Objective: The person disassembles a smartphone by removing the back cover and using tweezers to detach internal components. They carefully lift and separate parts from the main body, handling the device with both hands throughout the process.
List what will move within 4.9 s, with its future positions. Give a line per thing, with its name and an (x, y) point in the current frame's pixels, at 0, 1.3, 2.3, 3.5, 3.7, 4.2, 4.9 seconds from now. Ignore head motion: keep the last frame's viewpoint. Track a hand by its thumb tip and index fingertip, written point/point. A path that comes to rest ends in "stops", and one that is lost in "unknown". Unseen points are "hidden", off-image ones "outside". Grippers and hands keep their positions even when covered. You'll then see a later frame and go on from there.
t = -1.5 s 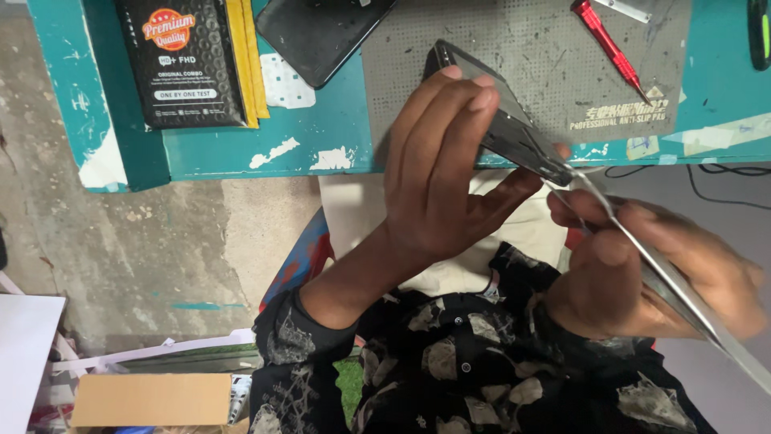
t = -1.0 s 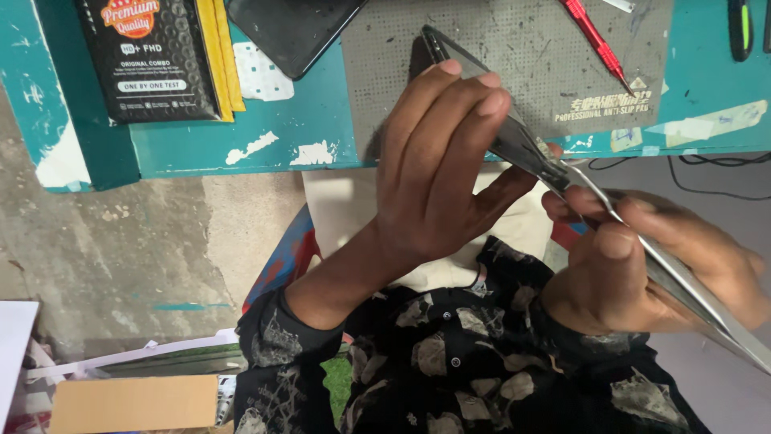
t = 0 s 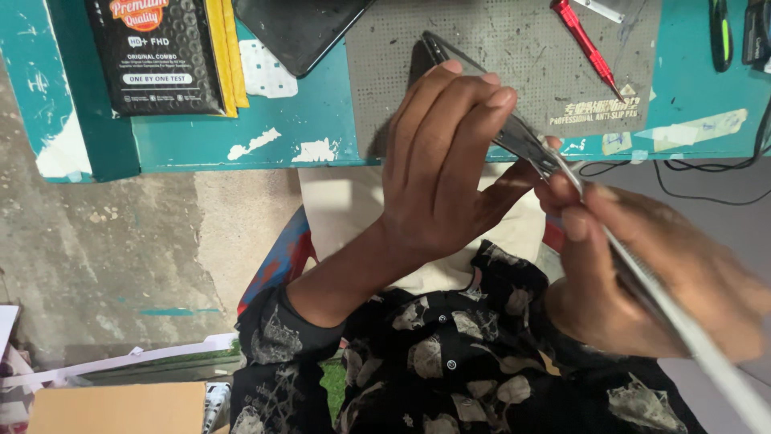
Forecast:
black smartphone with exposed battery: (508, 118) (519, 119) (521, 115) (498, 87) (500, 88) (504, 95) (523, 109)
silver metal tweezers: (660, 299) (687, 282) (685, 267) (607, 296) (608, 301) (635, 318) (751, 198)
left hand: (551, 156)/(502, 92) (564, 155)/(506, 90) (552, 162)/(515, 104) (553, 149)/(530, 106) (554, 149)/(527, 110) (566, 153)/(534, 123) (578, 165)/(543, 122)
right hand: (570, 218)/(584, 201) (569, 207)/(580, 181) (628, 200)/(638, 177) (568, 188)/(592, 184) (565, 179)/(590, 176) (581, 173)/(607, 170) (621, 202)/(629, 134)

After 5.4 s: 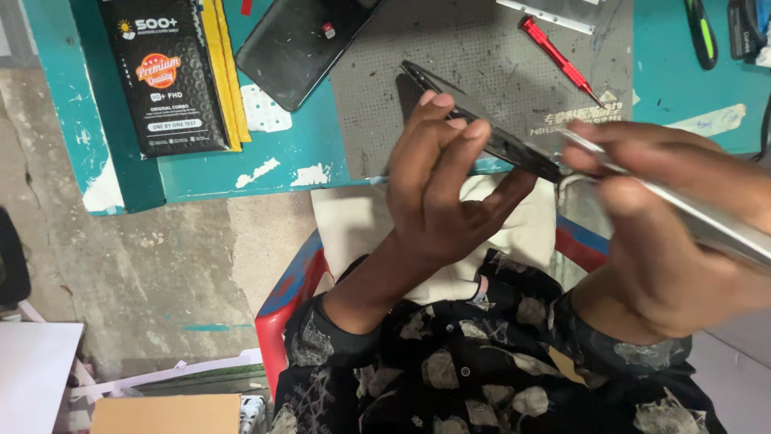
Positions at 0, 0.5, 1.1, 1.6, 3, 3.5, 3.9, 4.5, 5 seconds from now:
black smartphone with exposed battery: (487, 127) (406, 110) (422, 132) (450, 130) (477, 115) (475, 102) (476, 92) stops
silver metal tweezers: (687, 211) (624, 83) (514, 24) stops
left hand: (541, 158)/(474, 127) (443, 164)/(335, 70) (414, 197)/(369, 63) (417, 197)/(372, 75) (421, 168)/(390, 84) (423, 162)/(392, 75) (429, 155)/(397, 74) stops
right hand: (636, 188)/(642, 158) (580, 98)/(594, 78) (534, 75)/(547, 43) (464, 188)/(522, 46) (522, 162)/(519, 58) (508, 126)/(506, 74) (482, 122)/(454, 113) (495, 130)/(459, 117) (477, 114)/(450, 93)

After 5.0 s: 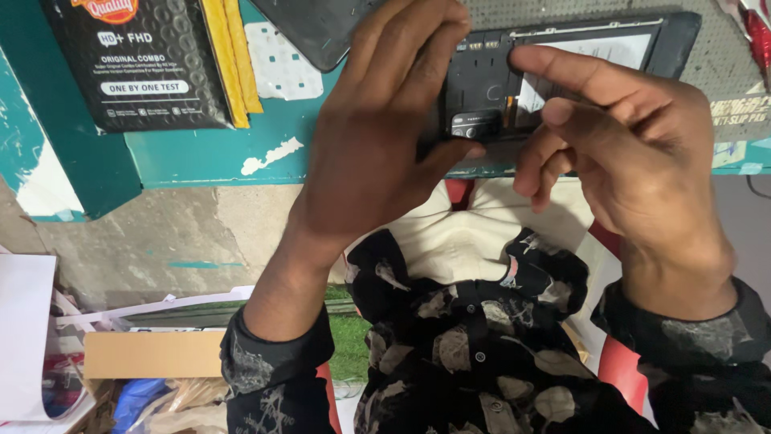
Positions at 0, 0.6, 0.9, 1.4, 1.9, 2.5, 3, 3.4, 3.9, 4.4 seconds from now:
black smartphone with exposed battery: (564, 78) (568, 80) (560, 88) (550, 87) (554, 83) (553, 95) (549, 104) (554, 110) (558, 111) (563, 103)
left hand: (470, 153)/(456, 34) (469, 160)/(463, 48) (469, 167)/(463, 42) (468, 169)/(455, 37) (468, 164)/(456, 35) (467, 170)/(451, 47) (453, 183)/(443, 74) (441, 149)/(443, 104) unknown
right hand: (562, 113)/(525, 69) (565, 113)/(527, 69) (563, 103)/(523, 79) (552, 106)/(516, 70) (572, 92)/(527, 71) (572, 94)/(521, 85) (541, 151)/(529, 127) (525, 165)/(518, 131) (521, 156)/(526, 122) (501, 154)/(518, 128)

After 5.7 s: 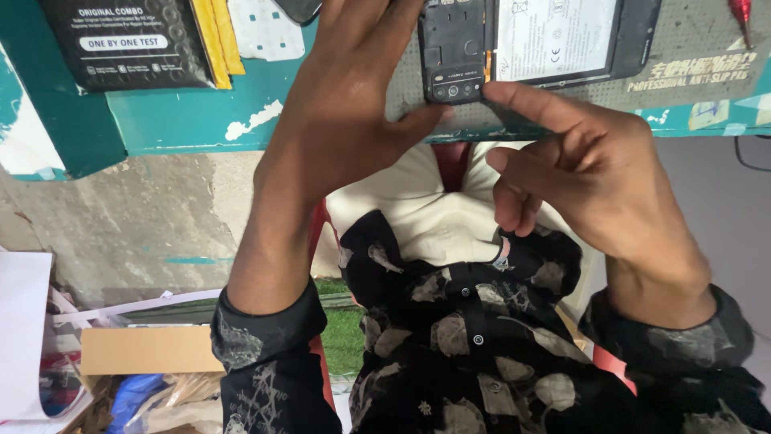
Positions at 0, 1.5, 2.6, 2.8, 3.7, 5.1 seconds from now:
black smartphone with exposed battery: (542, 34) (538, 27) outside outside outside outside
silver metal tweezers: hidden hidden hidden outside (596, 163) (617, 185)
left hand: (436, 111)/outside (442, 109)/outside (454, 120)/outside (449, 107)/outside (448, 90)/outside (407, 63)/(410, 4)
right hand: (500, 162)/(489, 97) (636, 72)/(635, 45) outside (753, 23)/outside (552, 129)/(587, 131) (523, 92)/(580, 94)

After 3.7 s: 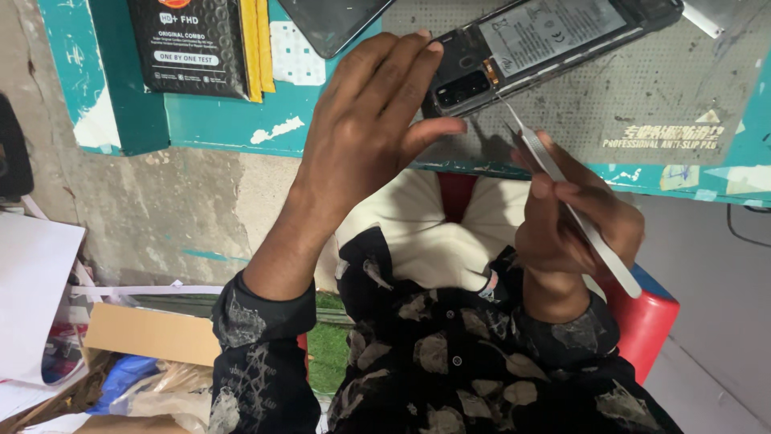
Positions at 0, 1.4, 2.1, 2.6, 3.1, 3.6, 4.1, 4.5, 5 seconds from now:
black smartphone with exposed battery: (548, 42) (537, 30) (533, 30) (532, 29) (534, 14) (531, 10) stops
silver metal tweezers: (572, 205) (597, 215) (576, 198) (574, 192) (537, 199) (537, 187) (594, 171) (591, 163) (620, 104)
left hand: (462, 130)/(434, 50) (430, 103)/(439, 60) (436, 103)/(441, 56) (428, 98)/(441, 54) (429, 98)/(439, 47) (432, 80)/(437, 42) (432, 81)/(437, 45) (432, 81)/(437, 45) (425, 63)/(432, 39)
right hand: (544, 174)/(574, 179) (521, 141)/(565, 150) (492, 127)/(538, 130) (473, 111)/(499, 108) (473, 120)/(491, 122) (466, 110)/(482, 111) (515, 110)/(557, 103) (506, 104)/(549, 105) (517, 66)/(543, 68)

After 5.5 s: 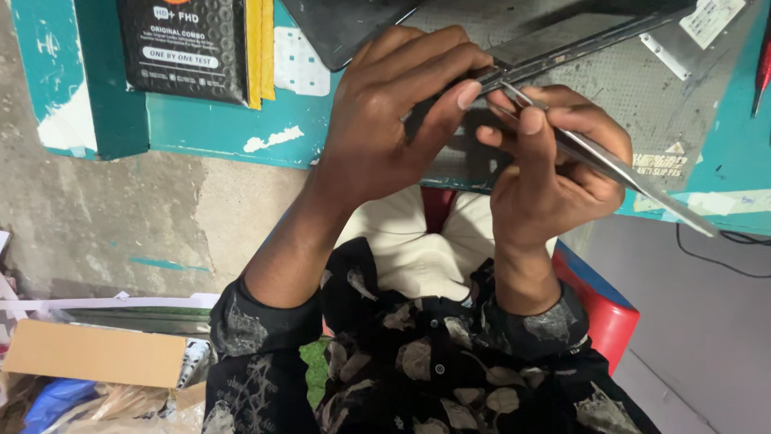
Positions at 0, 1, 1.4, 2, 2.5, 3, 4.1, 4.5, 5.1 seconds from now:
black smartphone with exposed battery: (572, 41) (560, 51) (561, 64) (561, 67) (550, 62) (564, 59) (555, 62) stops
silver metal tweezers: (602, 159) (635, 82) (639, 114) (636, 121) (637, 68) (609, 160) (575, 206) stops
left hand: (471, 90)/(471, 64) (470, 91)/(476, 72) (467, 92)/(466, 79) (465, 93)/(469, 77) (464, 96)/(467, 80) (468, 120)/(468, 64) (476, 135)/(468, 64) (448, 108)/(462, 62) (443, 105)/(465, 63)
right hand: (537, 111)/(552, 112) (547, 75)/(559, 67) (545, 88)/(560, 82) (526, 90)/(552, 83) (523, 70)/(548, 62) (521, 104)/(552, 109) (489, 128)/(525, 141) (486, 124)/(522, 136) (487, 125)/(524, 135)

